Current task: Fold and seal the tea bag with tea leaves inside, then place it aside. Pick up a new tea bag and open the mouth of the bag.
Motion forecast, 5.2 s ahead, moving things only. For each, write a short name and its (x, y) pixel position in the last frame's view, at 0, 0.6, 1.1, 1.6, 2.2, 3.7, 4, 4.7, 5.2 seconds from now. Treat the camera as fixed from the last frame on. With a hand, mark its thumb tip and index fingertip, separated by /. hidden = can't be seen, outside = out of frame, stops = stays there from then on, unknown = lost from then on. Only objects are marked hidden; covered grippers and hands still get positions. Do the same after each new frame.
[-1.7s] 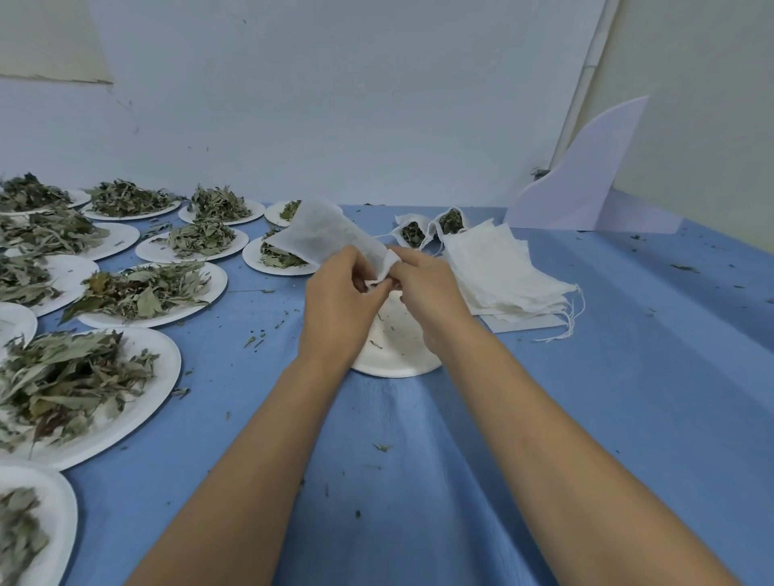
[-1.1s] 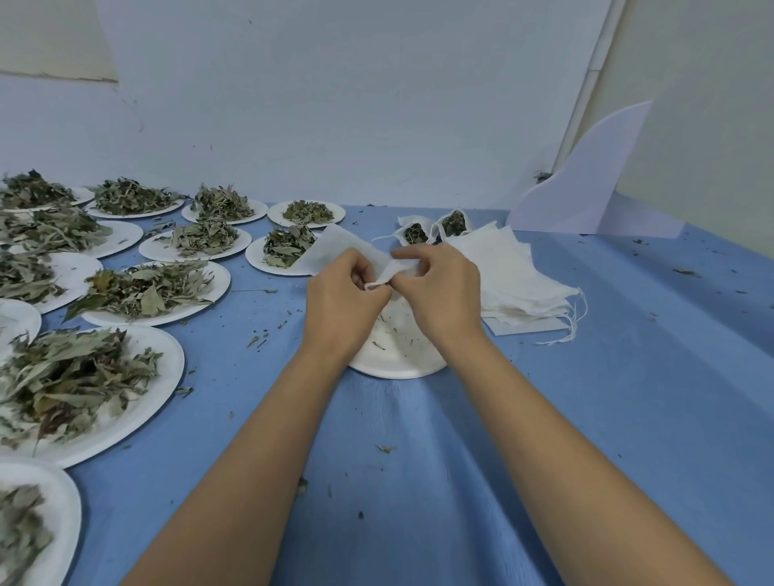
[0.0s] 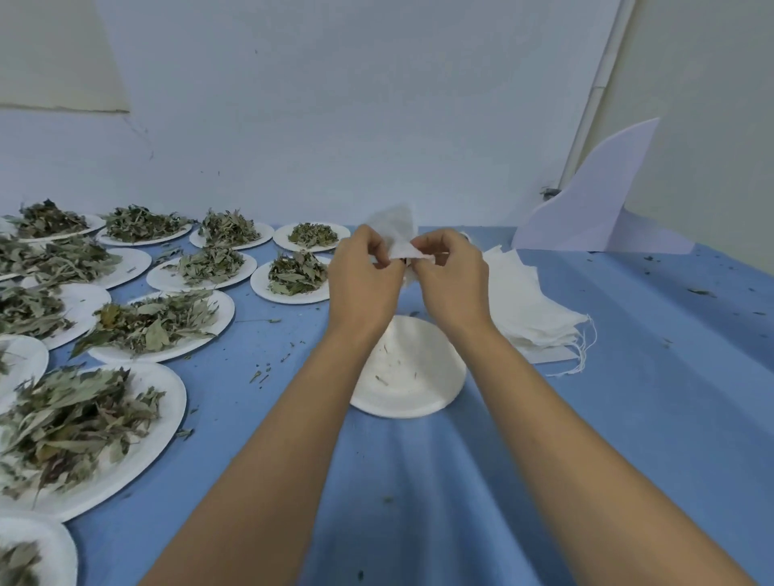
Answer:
white mesh tea bag: (397, 233) (436, 228) stops
white paper plate: (296, 280) (296, 280) (296, 280) (303, 279) (349, 278) (386, 375) stops
white mesh tea bag: hidden hidden hidden hidden hidden (499, 291) (498, 290) (499, 227) (370, 245)
dry green tea leaves: (296, 273) (296, 273) (297, 271) (298, 269) (345, 266) (381, 363) stops
left hand: (394, 255)/(386, 259) (420, 244)/(423, 241) (294, 232)/(300, 239) (248, 259)/(255, 273) (296, 270)/(285, 261) (329, 303)/(339, 292) (339, 304)/(357, 294) (356, 288)/(369, 271) (327, 258)/(340, 264)
right hand: (416, 258)/(411, 244) (453, 229)/(445, 236) (371, 255)/(370, 259) (344, 273)/(347, 269) (412, 280)/(420, 278) (512, 325)/(508, 336) (518, 327)/(503, 312) (494, 259)/(484, 252) (422, 245)/(411, 239)

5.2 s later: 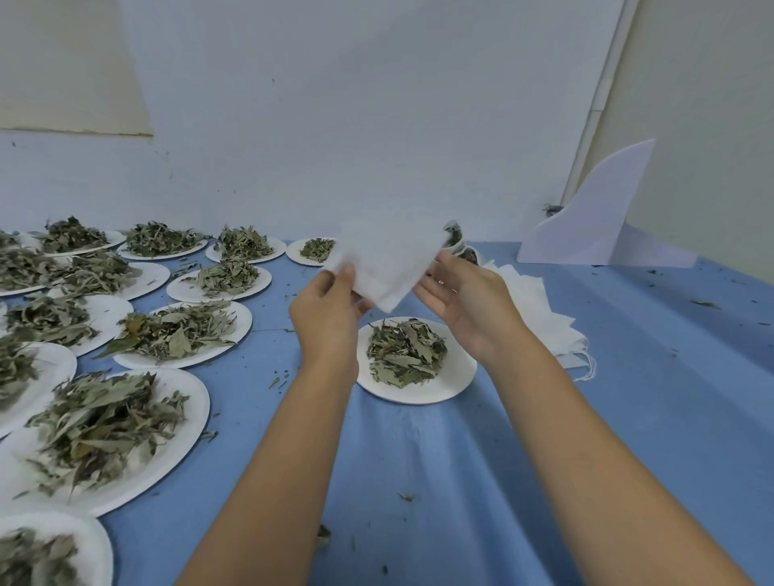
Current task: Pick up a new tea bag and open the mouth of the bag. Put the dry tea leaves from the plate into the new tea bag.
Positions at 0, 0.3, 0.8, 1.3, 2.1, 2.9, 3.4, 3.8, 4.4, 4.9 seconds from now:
white mesh tea bag: (387, 254) (339, 270) (347, 262) (347, 273) (349, 272) (367, 265) (370, 293) (375, 290) (376, 297) (373, 299)
left hand: (346, 266)/(359, 272) (329, 275)/(341, 284) (368, 295)/(385, 284) (362, 290)/(383, 305) (380, 269)/(384, 279) (396, 280)/(391, 276) (335, 277)/(354, 262) (387, 290)/(378, 287) (358, 278)/(361, 274) (357, 293)/(358, 298)
right hand: (436, 254)/(426, 249) (380, 293)/(381, 269) (366, 287)/(366, 280) (377, 289)/(368, 287) (385, 281)/(369, 283) (391, 289)/(402, 269) (369, 320)/(383, 284) (383, 303)/(390, 290) (368, 310)/(374, 282) (384, 306)/(375, 291)

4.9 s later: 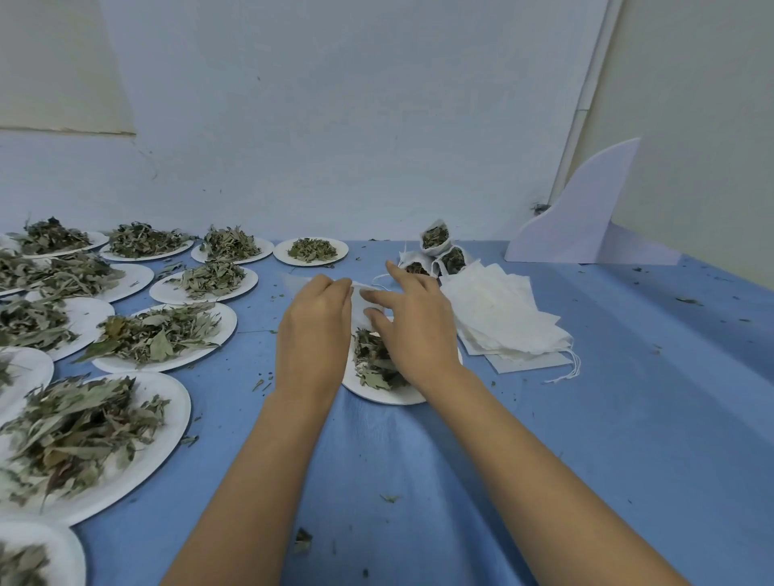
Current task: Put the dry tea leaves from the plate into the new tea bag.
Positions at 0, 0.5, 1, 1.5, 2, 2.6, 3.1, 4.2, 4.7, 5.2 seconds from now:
white mesh tea bag: (357, 300) (348, 305) (352, 305) (348, 306) (360, 309) (306, 290) (317, 309) (309, 292) (303, 298) (318, 290)
dry green tea leaves: (377, 360) (386, 358) (383, 354) (395, 332) (405, 289) (384, 311) (396, 324) (383, 318) (374, 297) (373, 299)
left hand: (340, 293)/(342, 298) (322, 280)/(322, 270) (327, 280)/(327, 269) (322, 280)/(327, 273) (351, 288)/(357, 300) (354, 290)/(374, 289) (397, 290)/(388, 289) (379, 294)/(357, 290) (364, 281)/(339, 281) (380, 300)/(370, 295)
right hand: (368, 306)/(360, 291) (373, 358)/(368, 329) (397, 351)/(383, 334) (408, 309)/(399, 294) (407, 278)/(407, 262) (388, 302)/(385, 285) (400, 305)/(395, 291) (411, 327)/(402, 269) (394, 304)/(396, 280) (396, 302)/(376, 286)

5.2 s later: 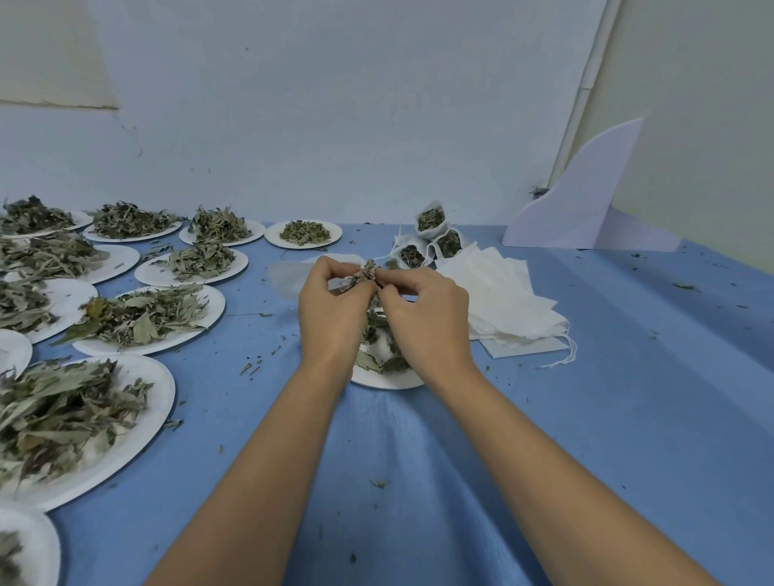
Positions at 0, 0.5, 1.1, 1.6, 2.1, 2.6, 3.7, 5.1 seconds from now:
white mesh tea bag: (307, 271) (314, 269) (324, 258) (318, 266) (321, 254) (337, 253) (386, 251) (357, 264)
dry green tea leaves: (364, 279) (369, 287) (380, 290) (381, 289) (373, 290) (365, 288) (388, 342) (388, 342)
left hand: (372, 282)/(361, 276) (384, 290)/(368, 273) (386, 293)/(374, 275) (396, 303)/(386, 277) (389, 293)/(380, 278) (390, 296)/(374, 275) (350, 295)/(357, 269) (351, 282)/(339, 274)
right hand: (388, 284)/(368, 267) (402, 279)/(377, 282) (410, 273)/(393, 254) (395, 276)/(383, 273) (404, 287)/(413, 258) (399, 289)/(384, 278) (374, 301)/(379, 304) (381, 290)/(376, 282)

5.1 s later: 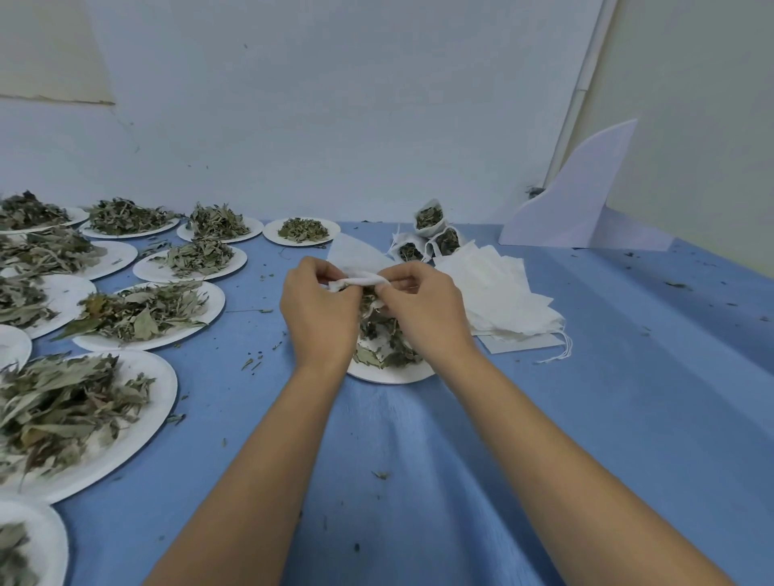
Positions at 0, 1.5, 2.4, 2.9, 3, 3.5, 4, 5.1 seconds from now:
white mesh tea bag: (358, 261) (374, 270) (329, 274) (332, 270) (329, 267) (336, 274) (338, 278) (351, 277)
dry green tea leaves: (387, 337) (387, 337) (361, 343) (380, 335) (384, 335) (376, 333) (373, 328) (390, 331)
left hand: (352, 278)/(340, 270) (361, 276)/(369, 268) (304, 261)/(300, 265) (305, 260)/(301, 263) (303, 261)/(298, 261) (312, 266)/(309, 267) (316, 269)/(312, 270) (328, 271)/(329, 277)
right hand: (382, 287)/(377, 278) (382, 283)/(398, 257) (325, 367)/(318, 348) (372, 303)/(370, 305) (384, 313)/(379, 304) (367, 339)/(356, 317) (353, 321)/(366, 283) (395, 311)/(378, 295)

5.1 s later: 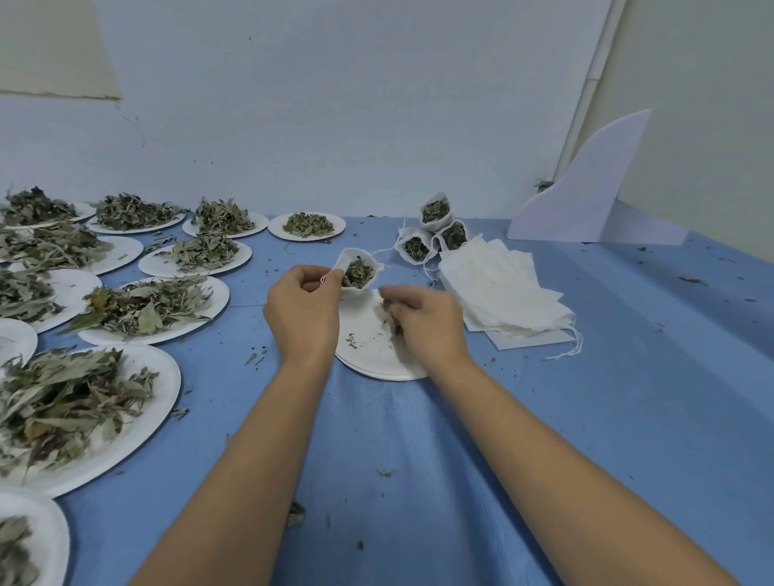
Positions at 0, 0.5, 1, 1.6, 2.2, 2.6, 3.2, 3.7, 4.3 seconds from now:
white mesh tea bag: (356, 271) (346, 267) (366, 270) (366, 264) (347, 266) (376, 270) (375, 271) (364, 249) (361, 256)
dry green tea leaves: (395, 326) (403, 313) (425, 315) (419, 309) (403, 297) (411, 304) (423, 314) (405, 297) (407, 304)
left hand: (333, 265)/(333, 271) (370, 271)/(370, 274) (434, 341)/(422, 295) (431, 322)/(419, 288) (398, 298)/(397, 289) (425, 313)/(431, 296) (426, 327)/(436, 299) (394, 299)/(398, 284) (412, 311)/(412, 293)
right hand: (400, 306)/(383, 289) (389, 296)/(380, 277) (414, 303)/(408, 281) (410, 297)/(410, 278) (404, 293)/(392, 285) (424, 300)/(415, 285) (419, 305)/(413, 293) (396, 295)/(391, 287) (408, 287)/(395, 287)

